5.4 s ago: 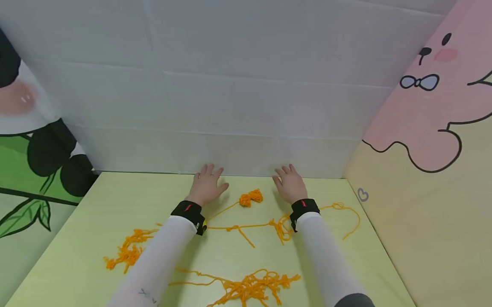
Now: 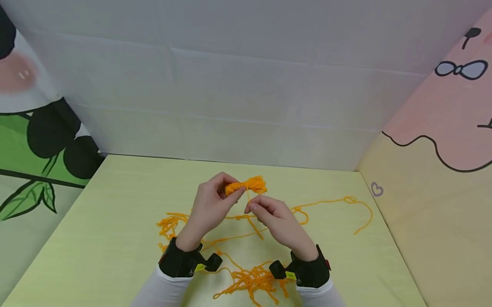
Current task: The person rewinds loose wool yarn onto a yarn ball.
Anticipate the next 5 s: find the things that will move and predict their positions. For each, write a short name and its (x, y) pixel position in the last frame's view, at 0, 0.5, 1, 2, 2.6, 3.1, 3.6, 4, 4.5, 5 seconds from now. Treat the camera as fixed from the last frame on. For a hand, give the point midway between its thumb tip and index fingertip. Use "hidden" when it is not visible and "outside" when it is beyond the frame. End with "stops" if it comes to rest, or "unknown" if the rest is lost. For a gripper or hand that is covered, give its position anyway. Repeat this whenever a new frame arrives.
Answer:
orange yarn ball: (248, 185) (250, 202) (246, 203) (251, 198) (249, 209) (250, 201) (249, 201) (249, 198) (235, 178) (238, 188)
left hand: (237, 189) (240, 196) (240, 201) (238, 200) (238, 207) (246, 196) (243, 200) (240, 196) (229, 179) (232, 183)
right hand: (243, 209) (246, 207) (246, 204) (248, 199) (248, 203) (246, 205) (244, 210) (247, 202) (235, 211) (246, 206)

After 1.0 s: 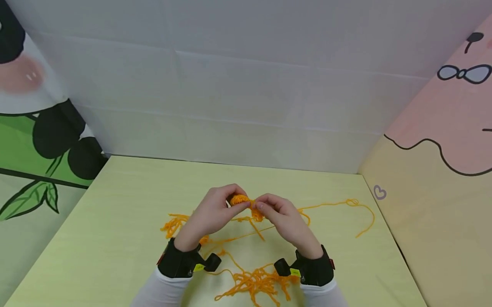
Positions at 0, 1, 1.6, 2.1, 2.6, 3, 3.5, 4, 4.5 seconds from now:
orange yarn ball: (248, 205) (254, 200) (251, 211) (253, 202) (251, 203) (251, 199) (238, 180) (240, 190) (239, 185)
left hand: (242, 203) (240, 201) (240, 209) (248, 197) (245, 202) (243, 198) (231, 180) (234, 185) (234, 184)
right hand: (248, 206) (250, 201) (250, 205) (249, 207) (247, 212) (249, 204) (237, 213) (248, 208) (236, 222)

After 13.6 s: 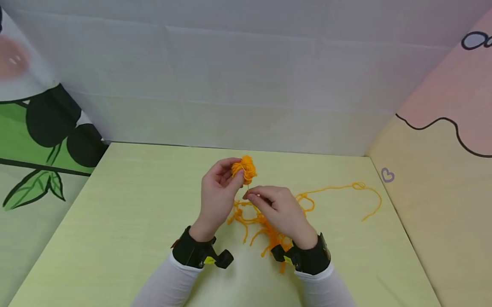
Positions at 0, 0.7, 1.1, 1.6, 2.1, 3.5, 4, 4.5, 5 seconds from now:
orange yarn ball: (244, 170) (261, 199) (253, 179) (258, 184) (262, 189) (256, 175) (247, 163) (258, 179) (263, 185)
loose orange yarn: (271, 231) (274, 229) (270, 229) (270, 228) (278, 217) (276, 217) (273, 218) (277, 216) (282, 217)
left hand: (238, 168) (256, 189) (246, 176) (251, 180) (257, 179) (250, 172) (242, 162) (253, 176) (258, 176)
right hand: (241, 197) (261, 185) (249, 194) (249, 195) (262, 177) (258, 180) (248, 192) (261, 181) (266, 174)

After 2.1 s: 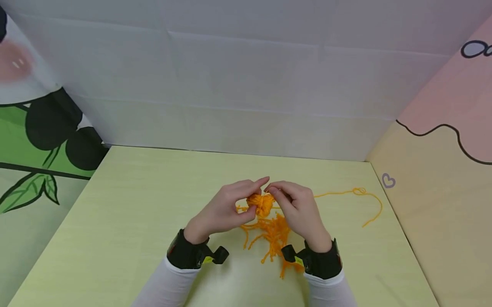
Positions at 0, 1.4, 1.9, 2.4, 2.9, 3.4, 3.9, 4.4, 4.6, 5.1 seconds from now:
orange yarn ball: (261, 204) (255, 190) (246, 176) (256, 192) (261, 200) (250, 176) (254, 184) (266, 203) (270, 206) (252, 174)
left hand: (255, 194) (248, 186) (241, 174) (252, 188) (256, 190) (244, 174) (248, 181) (255, 204) (257, 205) (246, 175)
right hand: (261, 191) (256, 193) (245, 206) (260, 195) (265, 188) (248, 202) (253, 201) (264, 190) (265, 189) (252, 201)

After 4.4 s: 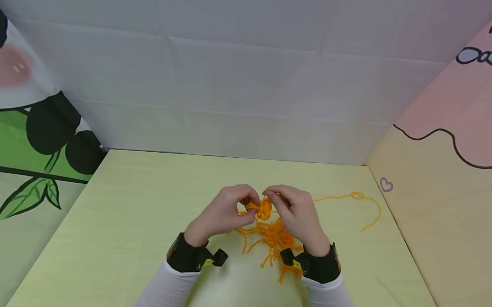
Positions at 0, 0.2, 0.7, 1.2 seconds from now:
orange yarn ball: (261, 208) (264, 211) (247, 179) hidden
left hand: (249, 209) (252, 210) (240, 180) unknown
right hand: (258, 195) (259, 194) (247, 205) unknown

